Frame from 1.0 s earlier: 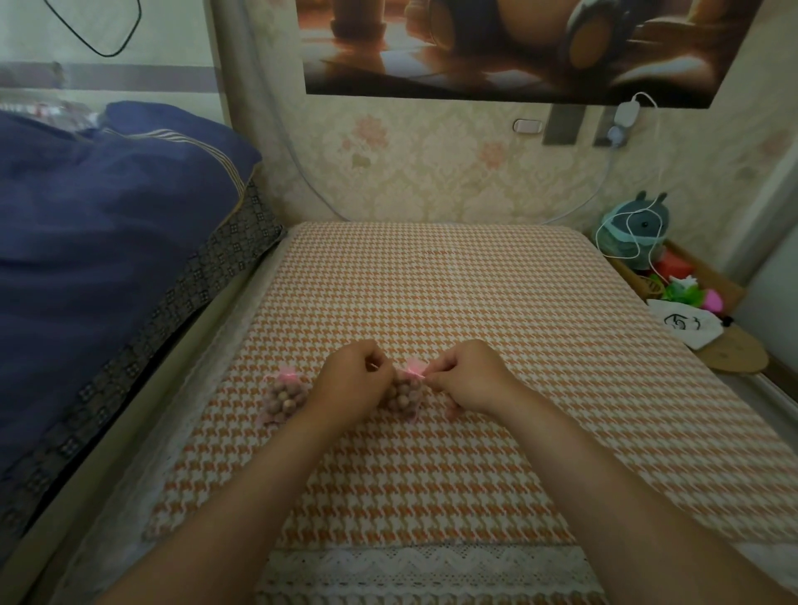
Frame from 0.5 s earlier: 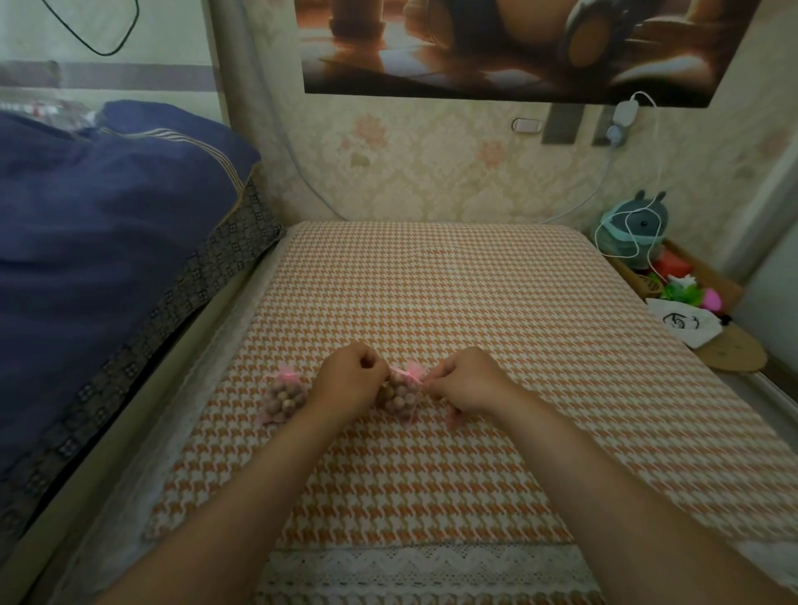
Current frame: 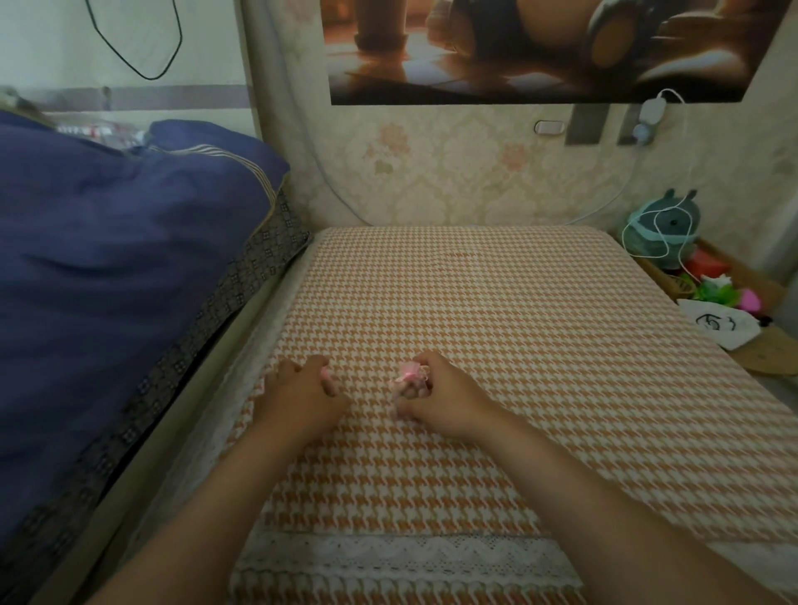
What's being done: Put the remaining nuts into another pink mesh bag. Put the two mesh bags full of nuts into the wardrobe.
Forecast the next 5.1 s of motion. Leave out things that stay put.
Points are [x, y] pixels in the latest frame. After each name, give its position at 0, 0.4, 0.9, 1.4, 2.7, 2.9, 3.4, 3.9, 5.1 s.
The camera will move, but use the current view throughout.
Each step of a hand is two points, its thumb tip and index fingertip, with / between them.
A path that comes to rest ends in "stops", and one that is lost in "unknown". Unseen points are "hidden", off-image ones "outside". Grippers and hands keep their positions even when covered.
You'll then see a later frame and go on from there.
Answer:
pink mesh bag of nuts: [328, 382] [419, 373] [607, 353] [754, 315] hidden hidden hidden hidden hidden
pink mesh bag of nuts: [413, 382] [474, 386] [653, 375] outside hidden hidden hidden hidden hidden
left hand: [333, 383]/[325, 355] [425, 393]/[424, 356] [603, 364]/[606, 375] [764, 325]/[760, 321] unknown
right hand: [391, 406]/[407, 362] [457, 410]/[465, 369] [654, 381]/[653, 393] outside unknown

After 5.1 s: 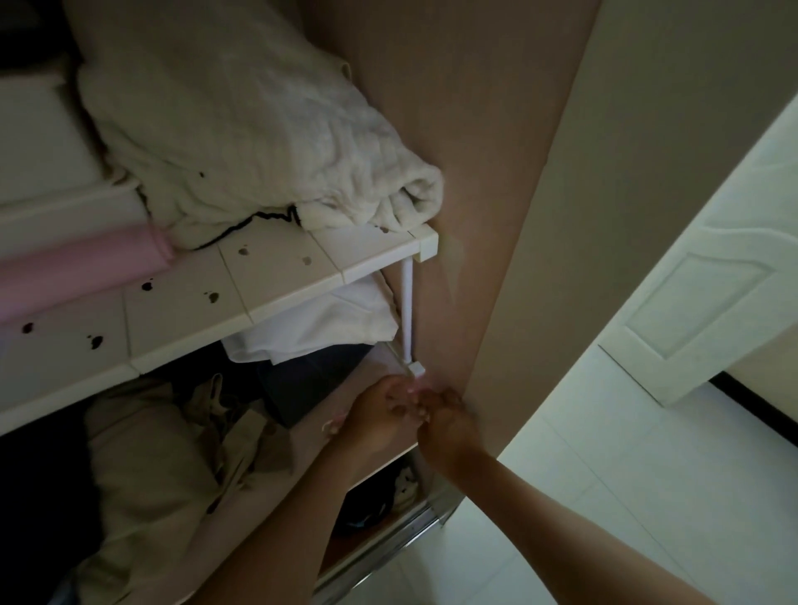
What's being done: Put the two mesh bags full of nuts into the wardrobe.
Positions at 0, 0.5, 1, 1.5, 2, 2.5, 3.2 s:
pink mesh bag of nuts: [333, 428] [342, 432] [343, 434] [345, 345] hidden hidden hidden
left hand: [403, 405]/[410, 380] [347, 434]/[336, 425] [357, 435]/[354, 434] [347, 298]/[327, 280] unknown
right hand: [424, 420]/[416, 387] [373, 447]/[355, 425] [355, 447]/[354, 409] [350, 386]/[357, 291] unknown

